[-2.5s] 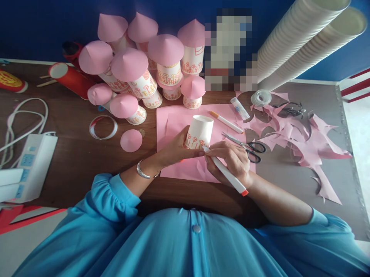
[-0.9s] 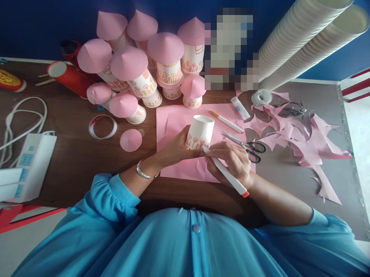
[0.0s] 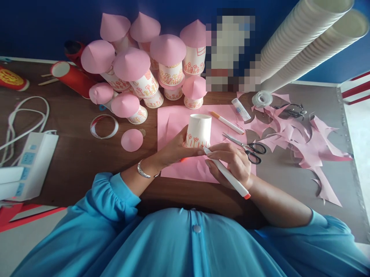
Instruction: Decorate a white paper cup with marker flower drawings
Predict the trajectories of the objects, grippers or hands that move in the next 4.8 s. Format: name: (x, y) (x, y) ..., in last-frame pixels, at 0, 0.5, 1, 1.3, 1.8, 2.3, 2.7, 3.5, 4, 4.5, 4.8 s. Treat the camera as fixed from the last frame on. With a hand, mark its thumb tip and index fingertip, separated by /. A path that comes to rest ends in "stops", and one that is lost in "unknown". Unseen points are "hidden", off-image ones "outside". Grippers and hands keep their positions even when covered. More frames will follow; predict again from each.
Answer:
white marker with red end: (227, 174) (226, 176) (233, 170) (234, 169) (231, 171) stops

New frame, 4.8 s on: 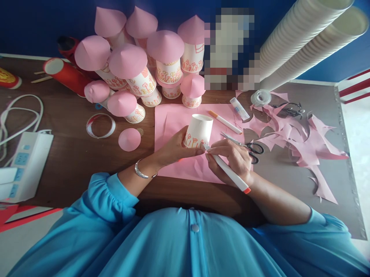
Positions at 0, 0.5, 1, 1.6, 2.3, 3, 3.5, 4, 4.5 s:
white marker with red end: (228, 169) (229, 169) (229, 171) (229, 172) (227, 171) (239, 169) (232, 168) (232, 171) (231, 171)
right hand: (208, 152)/(208, 154) (209, 151)/(210, 153) (209, 152)/(208, 155) (209, 153)/(208, 155) (208, 153)/(206, 155) (215, 154)/(218, 152) (209, 155)/(213, 153) (209, 156)/(209, 155) (209, 153)/(208, 155)

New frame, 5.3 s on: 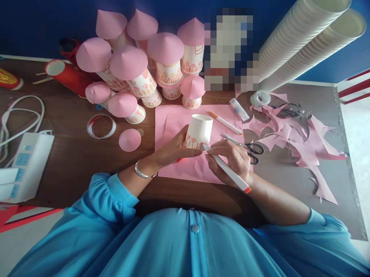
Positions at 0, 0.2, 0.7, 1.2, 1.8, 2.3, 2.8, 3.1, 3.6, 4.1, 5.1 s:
white marker with red end: (228, 169) (228, 169) (228, 169) (229, 168) (229, 169) (229, 169) (228, 171) (229, 172) (229, 171) (227, 171) (238, 167)
right hand: (208, 153)/(207, 154) (208, 153)/(207, 155) (207, 152)/(207, 153) (209, 151)/(209, 153) (209, 151)/(209, 154) (210, 151)/(210, 154) (209, 153)/(208, 156) (209, 153)/(209, 156) (210, 152)/(208, 155) (208, 153)/(207, 156) (213, 155)/(218, 153)

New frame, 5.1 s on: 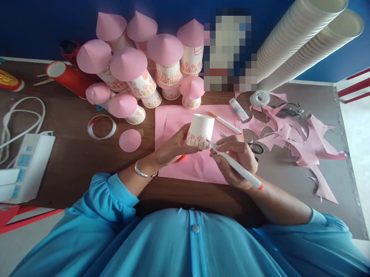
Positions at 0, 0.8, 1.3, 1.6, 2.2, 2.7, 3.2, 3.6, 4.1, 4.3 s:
white marker with red end: (238, 166) (232, 174) (229, 171) (230, 170) (229, 171) (229, 171) (229, 171) (230, 172) stops
left hand: (202, 150)/(202, 130) (205, 153)/(203, 139) (205, 153)/(203, 139) (205, 154)/(203, 140) (205, 154)/(203, 140) (205, 154)/(202, 140) (207, 159)/(203, 140) (207, 156)/(204, 140) stops
right hand: (213, 155)/(217, 152) (210, 156)/(209, 159) stops

